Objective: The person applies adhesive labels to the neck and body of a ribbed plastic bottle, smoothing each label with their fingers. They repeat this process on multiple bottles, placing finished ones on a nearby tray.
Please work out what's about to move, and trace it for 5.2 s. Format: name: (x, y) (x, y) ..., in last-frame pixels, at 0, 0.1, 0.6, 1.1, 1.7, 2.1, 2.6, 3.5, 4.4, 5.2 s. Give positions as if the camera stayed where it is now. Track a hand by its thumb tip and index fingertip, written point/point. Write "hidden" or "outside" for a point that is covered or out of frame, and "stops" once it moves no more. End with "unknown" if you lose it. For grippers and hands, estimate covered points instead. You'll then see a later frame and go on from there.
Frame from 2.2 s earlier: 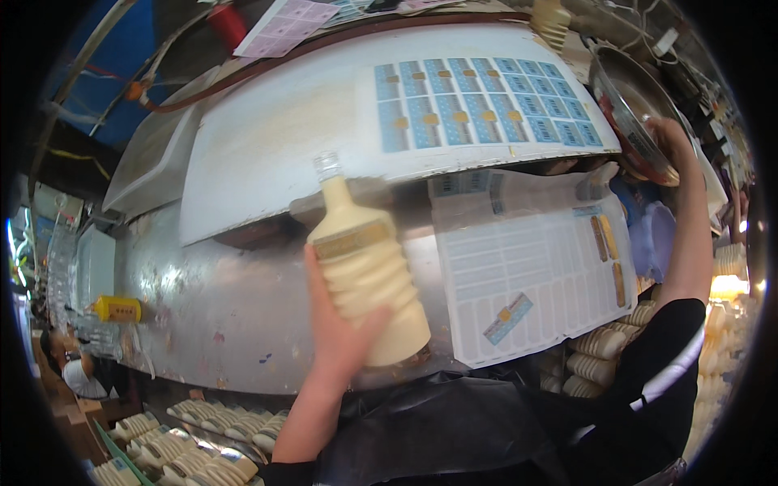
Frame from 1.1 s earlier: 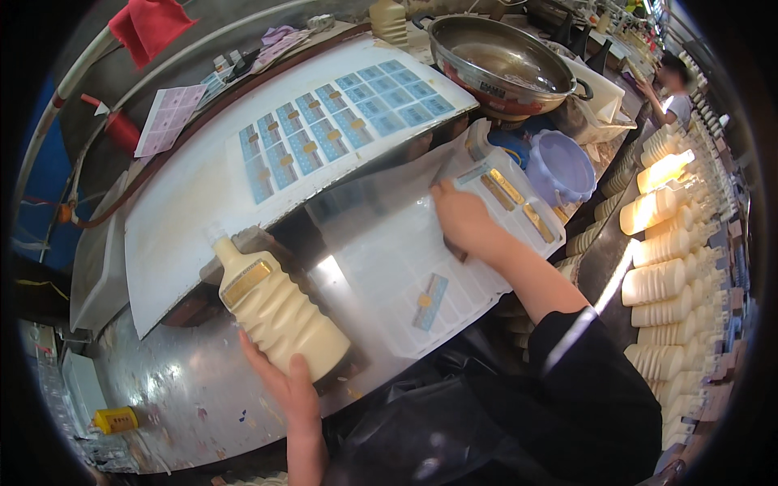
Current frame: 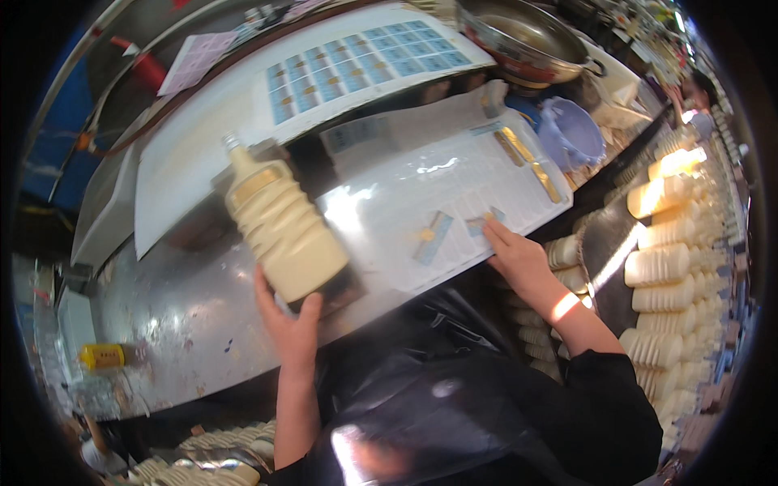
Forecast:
brown flat scraper: (452, 276) (441, 280) (376, 300) (382, 296) (387, 291) stops
blue strip label with gold emblem: (484, 221) (495, 235) (338, 238) (315, 272) (311, 271) (316, 267) stops
left hand: (312, 293)/(259, 267) (313, 293)/(263, 266) (312, 295)/(264, 261) (285, 273)/(263, 256) (286, 278)/(267, 264) (290, 275)/(275, 260) (293, 280)/(273, 262) (286, 285)/(270, 260) (289, 283)/(270, 260) (301, 283)/(274, 262)
right hand: (494, 259)/(488, 230) (505, 250)/(498, 240) (360, 266)/(342, 253) (331, 306)/(311, 287) (347, 306)/(330, 295) (338, 247)/(341, 238) (334, 258)/(333, 237) (338, 254)/(334, 240) stops

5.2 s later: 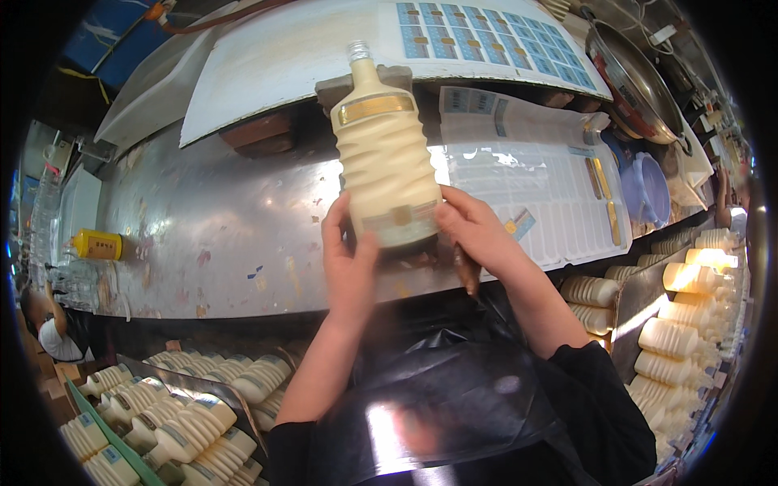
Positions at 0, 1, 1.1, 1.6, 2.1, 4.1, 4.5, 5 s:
brown flat scraper: (467, 267) (488, 254) (486, 265) (479, 275) (459, 266) (451, 212) stops
blue strip label with gold emblem: (400, 216) (410, 213) (390, 216) (381, 220) (395, 216) stops
left hand: (377, 229)/(348, 197) (398, 244)/(352, 200) (387, 244)/(344, 200) (377, 245)/(340, 201) (363, 222)/(345, 196) (373, 215)/(337, 192) (361, 216)/(336, 190) (353, 218)/(338, 189)
right hand: (431, 208)/(421, 193) (469, 181)/(439, 199) (463, 196)/(436, 204) (452, 212)/(426, 203) (423, 210)/(421, 185) (455, 210)/(454, 183) (451, 210)/(455, 181) (456, 208)/(464, 175)

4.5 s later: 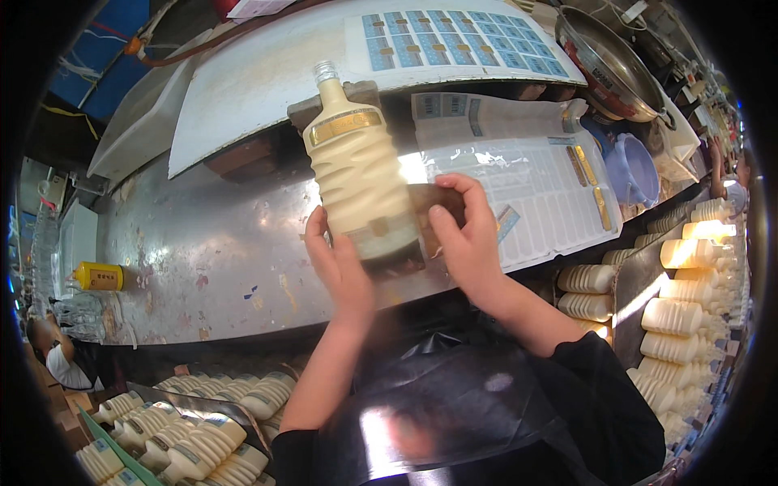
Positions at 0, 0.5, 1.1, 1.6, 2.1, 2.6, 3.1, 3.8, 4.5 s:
cream ribbed bottle with gold label: (357, 171) (360, 169) (368, 166) (372, 164) (368, 164) (367, 163) (361, 167) (359, 170) (356, 172)
brown flat scraper: (430, 213) (435, 214) (392, 231) (393, 228) (393, 224) (407, 232) (418, 239) (437, 231) (433, 223)
blue strip label with gold emblem: (378, 227) (380, 224) (407, 213) (415, 211) (412, 212) (409, 214) (386, 225) (380, 226) (373, 227)
left hand: (344, 230)/(320, 207) (337, 232)/(322, 206) (391, 246)/(346, 212) (397, 243)/(354, 210) (398, 248)/(353, 211) (382, 249)/(345, 214) (359, 230)/(326, 203) (346, 228)/(319, 206) (337, 231)/(318, 209)
right hand: (431, 216)/(433, 187) (436, 213)/(442, 180) (416, 261)/(394, 252) (406, 274)/(379, 259) (420, 247)/(400, 232) (386, 267)/(371, 243) (427, 222)/(431, 203) (445, 216)/(445, 202) (443, 211)/(442, 192)

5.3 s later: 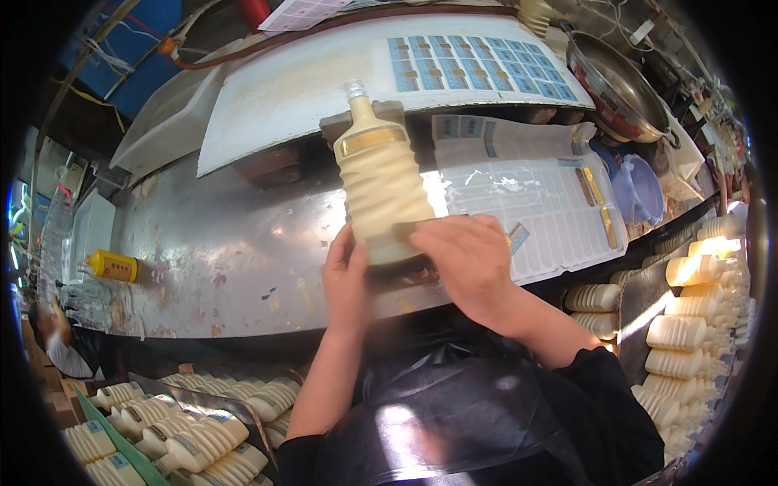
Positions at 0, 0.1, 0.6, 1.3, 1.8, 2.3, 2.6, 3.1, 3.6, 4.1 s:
cream ribbed bottle with gold label: (381, 182) (387, 181) (385, 183) (384, 184) (386, 192) (381, 199) (380, 239) (232, 445) hidden hidden
brown flat scraper: (407, 233) (387, 257) (401, 215) (419, 161) (432, 156) (448, 141) (477, 140) (410, 122) (350, 144) (373, 116)
blue strip label with gold emblem: (404, 232) (405, 231) (406, 232) (404, 234) (404, 249) (420, 260) (360, 347) (249, 483) outside outside
left hand: (362, 243)/(358, 220) (361, 243)/(359, 220) (324, 253)/(353, 225) (344, 182)/(326, 164) (335, 154)/(346, 152) (354, 135)/(357, 133) (391, 281)/(377, 246) (281, 447)/(206, 451) unknown
right hand: (434, 261)/(418, 248) (414, 287)/(395, 270) (369, 288)/(364, 278) (425, 148)/(432, 126) (437, 141)/(436, 130) (454, 126)/(451, 107) (483, 123)/(478, 105) (421, 101)/(411, 86) (350, 121)/(338, 111) (368, 98)/(358, 90)

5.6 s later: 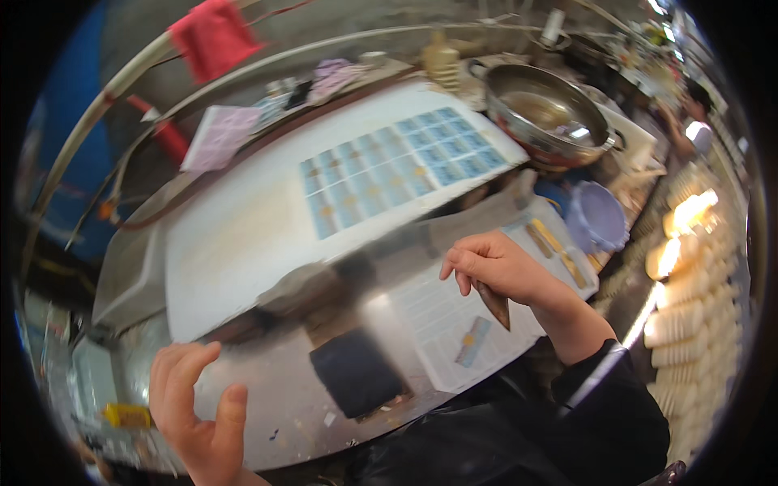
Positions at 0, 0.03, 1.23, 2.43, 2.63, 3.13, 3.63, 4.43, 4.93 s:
plain cream ribbed bottle: hidden hidden (673, 313) (335, 336) (338, 334) (336, 343) stops
brown flat scraper: (494, 303) (506, 303) hidden (402, 364) (453, 300) (550, 191) (599, 116) (449, 298) (440, 324)
pair of small blue square labels: hidden hidden hidden (395, 242) (395, 242) (395, 242) (395, 242) (400, 243) (393, 265)
left hand: (240, 384)/(210, 349) (247, 368)/(223, 334) (364, 410)/(360, 386) (337, 345)/(316, 316) (350, 356)/(289, 325) (363, 377)/(294, 339) (354, 376)/(292, 334) (342, 371)/(288, 331) (346, 371)/(288, 332)
right hand: (452, 257)/(451, 278) (471, 256)/(468, 273) (711, 290)/(722, 292) (353, 334)/(350, 287) (403, 263)/(397, 255) (554, 115)/(559, 124) (566, 79)/(574, 98) (426, 265)/(415, 258) (417, 289)/(405, 274)

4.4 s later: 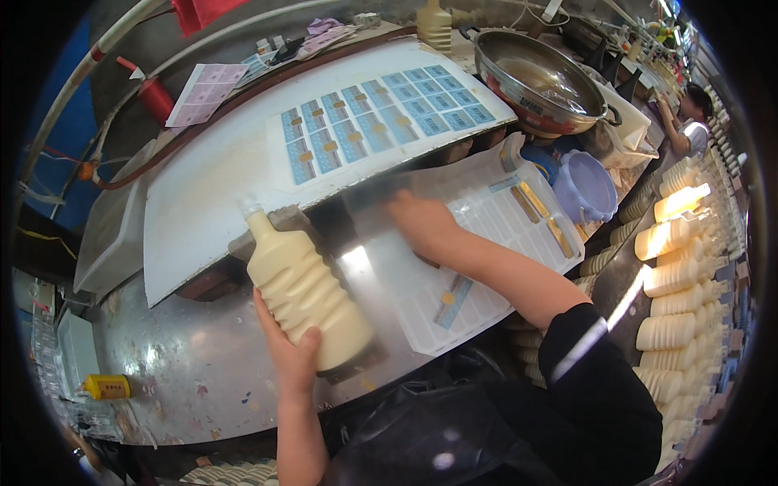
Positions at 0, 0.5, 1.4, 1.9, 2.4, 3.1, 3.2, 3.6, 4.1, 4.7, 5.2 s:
brown flat scraper: (428, 258) (417, 284) (368, 297) (417, 284) (512, 288) (506, 314) (494, 334) (506, 320) (520, 304) (516, 294) (527, 284)
pair of small blue square labels: (377, 197) (370, 220) (388, 248) (398, 263) stops
left hand: (313, 328)/(259, 287) (317, 328)/(259, 288) (275, 272)/(261, 261) (292, 292)/(258, 269) (288, 311)/(249, 278) (299, 327)/(255, 296) (301, 325)/(256, 295) (313, 320)/(263, 293) (312, 323)/(262, 294) (306, 326)/(259, 296) (300, 328)/(258, 296)
right hand: (404, 222)/(393, 215) (394, 246)/(382, 231) (306, 260)/(320, 230) (371, 239)/(367, 238) (501, 243)/(501, 236) (502, 276)/(495, 262) (483, 295)/(469, 279) (478, 304)/(461, 289) (514, 261)/(508, 250) (510, 252)/(507, 240) (529, 244)/(527, 235)

